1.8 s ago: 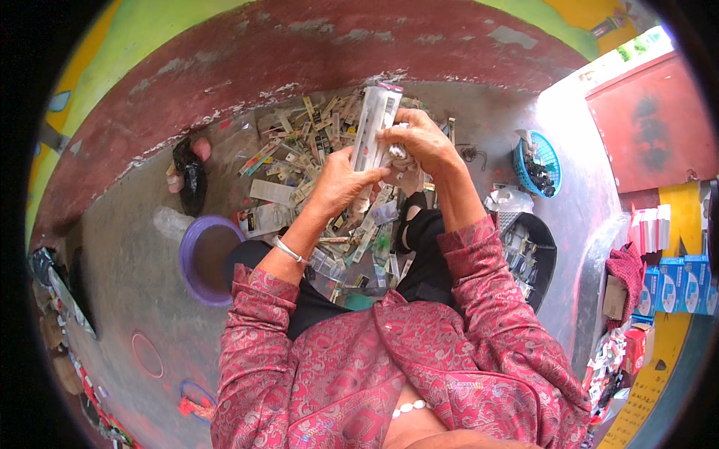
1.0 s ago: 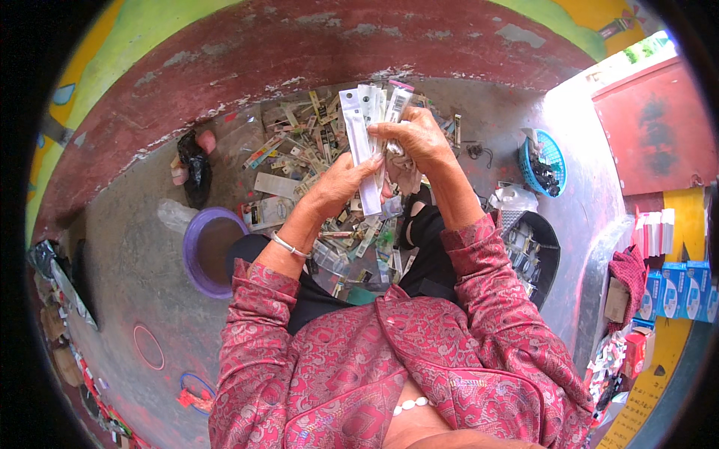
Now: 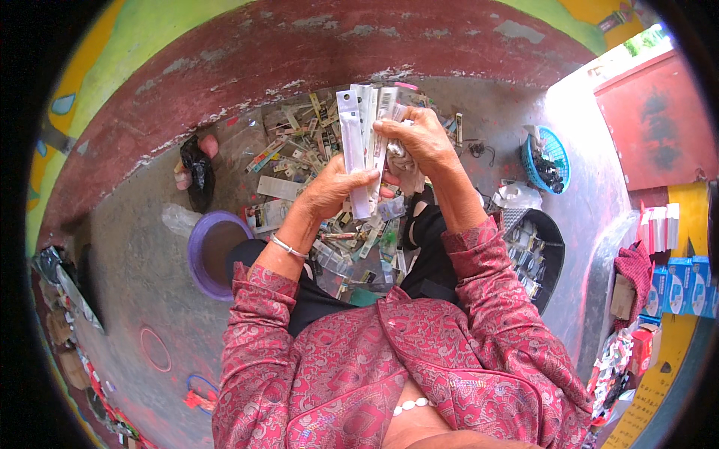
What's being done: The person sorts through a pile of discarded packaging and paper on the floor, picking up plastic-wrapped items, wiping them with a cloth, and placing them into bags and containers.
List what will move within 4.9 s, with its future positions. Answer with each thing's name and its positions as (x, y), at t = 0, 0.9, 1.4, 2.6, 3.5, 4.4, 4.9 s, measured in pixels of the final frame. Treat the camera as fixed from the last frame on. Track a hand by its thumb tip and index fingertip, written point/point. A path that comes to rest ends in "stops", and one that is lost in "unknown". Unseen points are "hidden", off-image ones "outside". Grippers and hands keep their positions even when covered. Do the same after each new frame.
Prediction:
grayish-white wiping cloth: (404, 166) (415, 159) hidden (425, 121) (411, 147) hidden hidden
left hand: (379, 170)/(387, 162) (375, 166)/(386, 151) (376, 175)/(382, 159) (371, 165)/(368, 141) (367, 159)/(366, 136) (370, 165)/(372, 153) (377, 168)/(378, 161)
right hand: (377, 124)/(375, 127) (393, 123)/(390, 127) (388, 112)/(389, 102) (428, 94)/(439, 79) (394, 114)/(390, 108) (452, 74)/(450, 74) (379, 136)/(375, 119)

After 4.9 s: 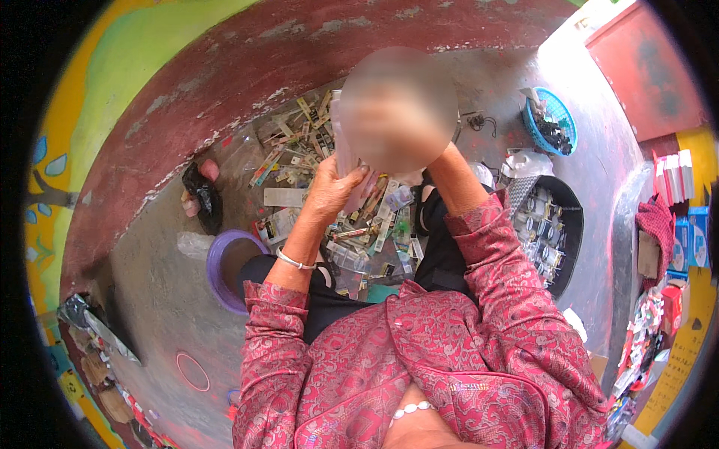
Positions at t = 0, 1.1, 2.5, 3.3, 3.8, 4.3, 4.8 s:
bunch of plastic-wrapped pen refill packets: (348, 152) (348, 139) (341, 137) (342, 141) (345, 144) (334, 137) (342, 144)
grayish-white wiping cloth: hidden (416, 136) (427, 92) (440, 114) (392, 144) (397, 138) (401, 133)
left hand: (363, 165)/(364, 157) (355, 158)/(363, 150) (353, 164)/(349, 153) (358, 167)/(354, 140) (354, 160)/(357, 142) (348, 159)/(349, 142) (354, 167)/(354, 146)
right hand: (355, 134)/(348, 117) (394, 97)/(400, 102) (438, 46)/(444, 54) (446, 62)/(438, 68) (372, 112)/(379, 108) (339, 144)/(338, 133) (395, 81)/(397, 92)

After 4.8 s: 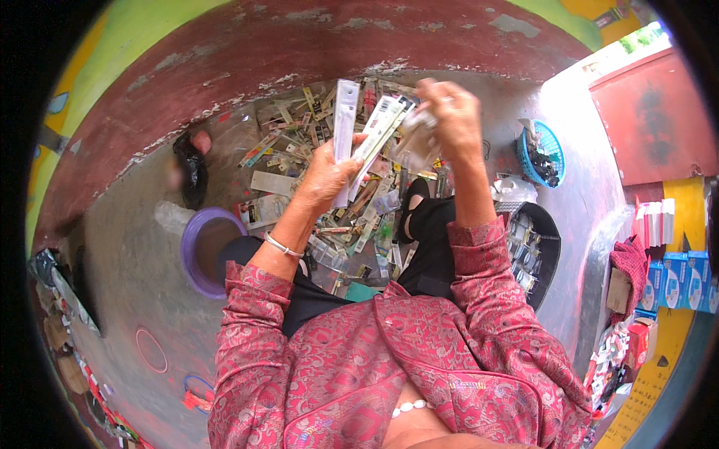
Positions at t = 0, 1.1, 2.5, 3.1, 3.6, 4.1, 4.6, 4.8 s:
bunch of plastic-wrapped pen refill packets: (356, 135) (367, 138) (367, 138) (367, 126) (367, 139) (342, 129) (366, 141) (368, 141)
grayish-white wiping cloth: (417, 135) (398, 152) (459, 106) (450, 132) (417, 111) (356, 199) (402, 140) (395, 151)
left hand: (364, 159)/(366, 139) (381, 172)/(382, 159) (369, 163)/(367, 149) (370, 156)/(367, 140) (375, 161)/(377, 153) (344, 137)/(357, 141) (371, 154)/(377, 153) (376, 160)/(380, 157)
right hand: (423, 85)/(420, 96) (400, 111)/(395, 89) (483, 68)/(487, 58) (454, 79)/(450, 85) (433, 65)/(437, 68) (340, 151)/(346, 147) (388, 90)/(395, 85) (369, 109)/(384, 113)

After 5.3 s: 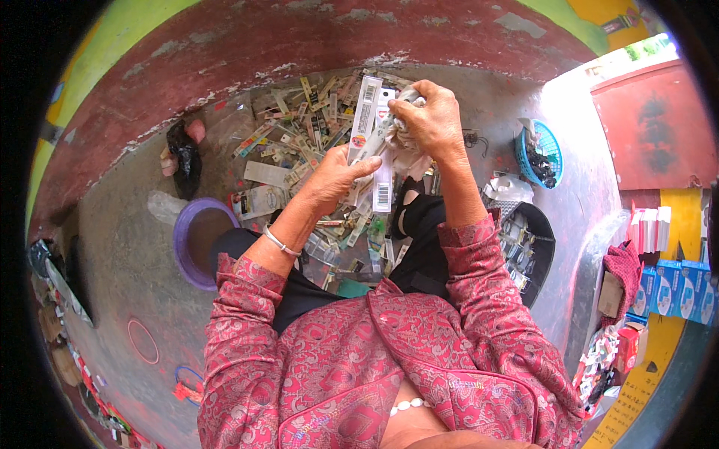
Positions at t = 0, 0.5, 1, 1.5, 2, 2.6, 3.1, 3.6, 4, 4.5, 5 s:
bunch of plastic-wrapped pen refill packets: (374, 137) (367, 134) (384, 142) (360, 119) (354, 120) (374, 120) (337, 124) (338, 118) (335, 108) (333, 125) (364, 141)
grayish-white wiping cloth: (409, 144) (417, 117) (457, 109) (388, 187) (404, 180) (400, 144) (428, 128) (423, 122) (419, 160) (377, 168) (392, 160)
left hand: (380, 157)/(383, 153) (369, 151)/(376, 150) (373, 163)/(379, 161) (353, 138)/(364, 134) (360, 139)/(366, 135) (352, 150)/(352, 138) (340, 127)/(348, 119) (338, 131)/(339, 119) (335, 124)/(345, 115) (339, 131)/(345, 121) (371, 163)/(374, 149)
right hand: (395, 103)/(407, 96) (434, 77)/(436, 73) (485, 68)/(490, 65) (357, 146)/(357, 139) (364, 139)/(370, 138) (414, 94)/(405, 93) (441, 84)/(434, 77) (442, 78)/(441, 66) (355, 148)/(348, 128) (365, 160)/(353, 144) (414, 75)/(409, 67)

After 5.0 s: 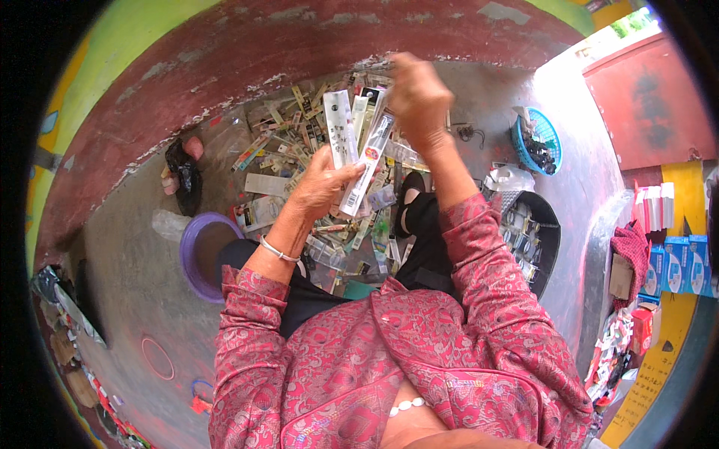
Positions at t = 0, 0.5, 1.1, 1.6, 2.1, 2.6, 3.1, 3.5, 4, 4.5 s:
bunch of plastic-wrapped pen refill packets: (357, 144) (355, 134) (361, 134) (345, 135) (346, 142) (358, 160) (348, 148) (354, 172) (344, 177) (371, 93)
grayish-white wiping cloth: (386, 160) (399, 152) (400, 155) (378, 134) (419, 114) (395, 166) (396, 145) (394, 158) (391, 175) (389, 192)
left hand: (365, 165)/(368, 151) (358, 150)/(366, 143) (364, 143)/(372, 141) (355, 142)/(362, 136) (353, 150)/(366, 134) (361, 167)/(377, 170) (356, 156)/(370, 152) (371, 183)/(376, 175) (362, 182)/(365, 184) (303, 115)/(327, 138)
right hand: (400, 74)/(394, 67) (380, 109)/(381, 117) (383, 107)/(393, 109) (374, 99)/(379, 89) (424, 64)/(411, 82) (353, 121)/(352, 121) (367, 91)/(370, 105) (358, 106)/(353, 100) (374, 143)/(357, 131) (361, 156)/(356, 157)

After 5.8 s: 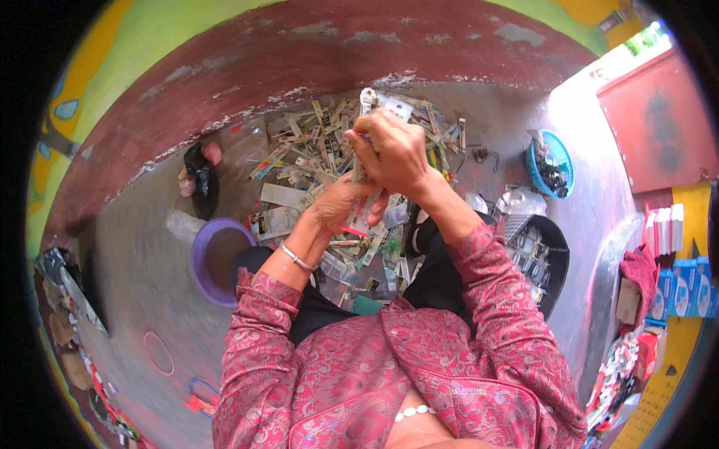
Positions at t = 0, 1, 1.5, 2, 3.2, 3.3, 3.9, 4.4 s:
bunch of plastic-wrapped pen refill packets: (366, 163) (373, 156) (379, 162) (381, 155) (386, 160) (386, 162) (373, 191) (382, 185)
grayish-white wiping cloth: hidden (446, 152) (424, 184) (421, 179) (423, 175) (424, 177) hidden hidden
left hand: (383, 179)/(386, 189) (378, 180)/(386, 186) (364, 151)/(408, 176) (385, 177)/(395, 183) (389, 194)/(394, 183) (388, 195)/(395, 184) (390, 191)/(391, 196) (387, 203)/(388, 203)
right hand: (356, 131)/(366, 129) (442, 94)/(435, 115) (380, 143)/(380, 147) (385, 140)/(389, 142) (401, 136)/(397, 133) (402, 137)/(397, 134) (362, 143)/(361, 131) (383, 132)/(380, 125)

